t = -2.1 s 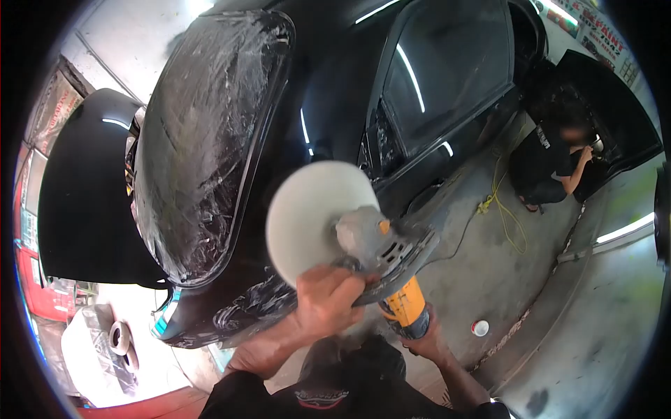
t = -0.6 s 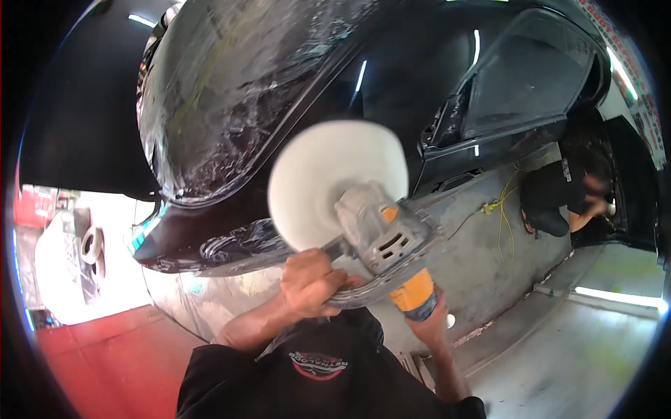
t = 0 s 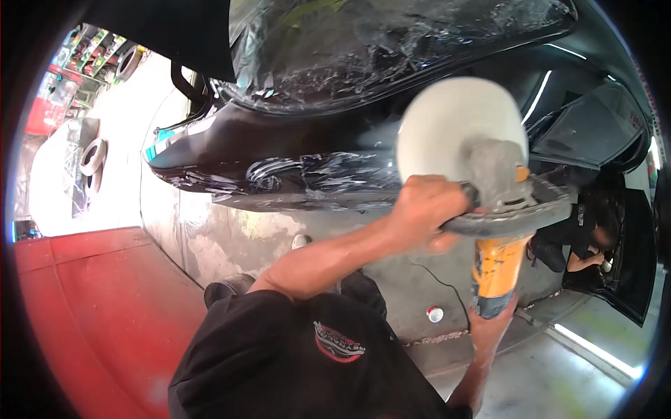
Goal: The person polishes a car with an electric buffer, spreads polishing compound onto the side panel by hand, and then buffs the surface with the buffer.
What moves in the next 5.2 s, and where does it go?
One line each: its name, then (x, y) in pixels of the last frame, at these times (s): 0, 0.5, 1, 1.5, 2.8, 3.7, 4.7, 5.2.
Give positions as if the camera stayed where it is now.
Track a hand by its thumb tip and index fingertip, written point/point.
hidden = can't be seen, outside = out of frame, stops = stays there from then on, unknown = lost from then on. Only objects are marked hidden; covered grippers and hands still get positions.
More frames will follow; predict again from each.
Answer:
orange electric buffer with white pad: (488, 189) (312, 217) (412, 203) (483, 170) (299, 217) (220, 177) (211, 180) (282, 206)
left hand: (467, 221)/(453, 214) (275, 245)/(263, 244) (371, 227)/(363, 226) (458, 200)/(461, 192) (256, 253)/(253, 245) (176, 195)/(169, 195) (171, 206)/(163, 201) (229, 234)/(225, 223)
right hand: (471, 306)/(510, 283) (354, 317)/(383, 287) (406, 312)/(442, 292) (445, 294)/(485, 274) (334, 320)/(365, 290) (277, 303)/(305, 265) (267, 308)/(296, 265) (306, 331)/(339, 308)

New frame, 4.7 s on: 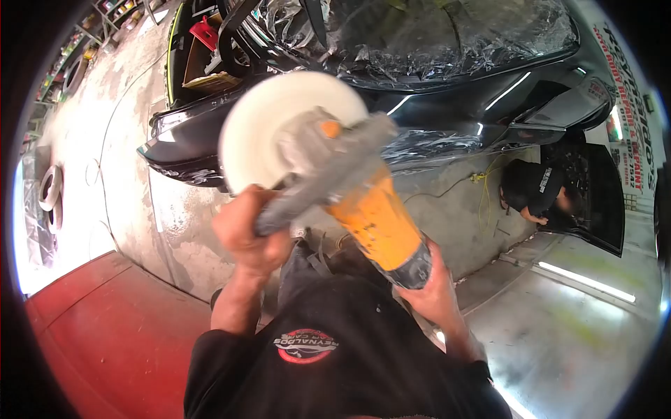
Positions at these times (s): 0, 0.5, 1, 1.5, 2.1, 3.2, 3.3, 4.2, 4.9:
orange electric buffer with white pad: (325, 162) (391, 183) (309, 186) (482, 173) (231, 193) (225, 202) (189, 203) (248, 221) (180, 235)
left hand: (282, 203)/(274, 196) (368, 220)/(372, 207) (263, 233)/(263, 227) (485, 196)/(490, 191) (198, 227)/(188, 231) (193, 235)/(181, 239) (160, 240)/(150, 242) (212, 245)/(208, 235) (150, 263)/(154, 267)
right hand: (397, 284)/(421, 234) (409, 296)/(434, 266) (380, 285)/(396, 239) (456, 265)/(481, 244) (353, 288)/(358, 226) (330, 319)/(350, 267) (289, 320)/(307, 266) (249, 320)/(276, 308) (173, 300)/(199, 291)

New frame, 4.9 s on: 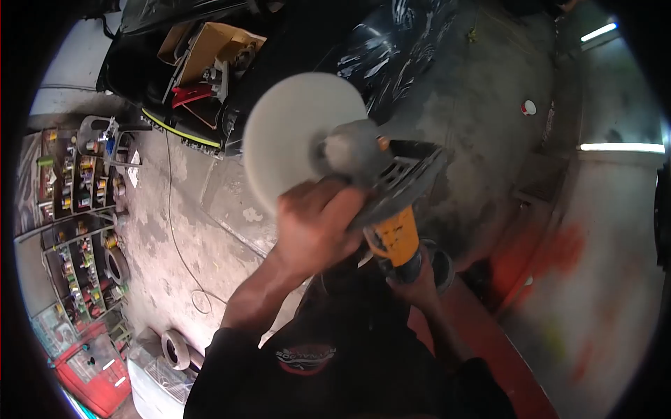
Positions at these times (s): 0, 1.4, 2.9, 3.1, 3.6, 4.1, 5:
orange electric buffer with white pad: (351, 168) (323, 199) (342, 156) (304, 211) (398, 90) (358, 114) outside
left hand: (347, 207)/(362, 194) (318, 258)/(334, 244) (335, 222)/(332, 199) (289, 276)/(279, 263) (396, 100)/(400, 77) (332, 144)/(321, 144) outside
right hand: (386, 277)/(407, 239) (354, 289)/(372, 255) (402, 268)/(420, 231) (373, 295)/(392, 255) (424, 222)/(448, 193) (441, 236)/(457, 189) (523, 58)/(524, 45)

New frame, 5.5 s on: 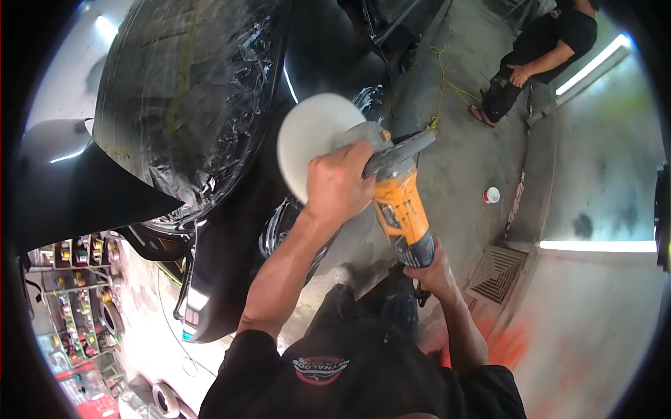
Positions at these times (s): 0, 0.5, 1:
orange electric buffer with white pad: (369, 166) (420, 97) (382, 119)
left hand: (366, 170)/(366, 158) (421, 86)/(422, 71) (399, 126)/(401, 116)
right hand: (406, 269)/(418, 238) (450, 185)/(454, 163) (438, 217)/(443, 183)

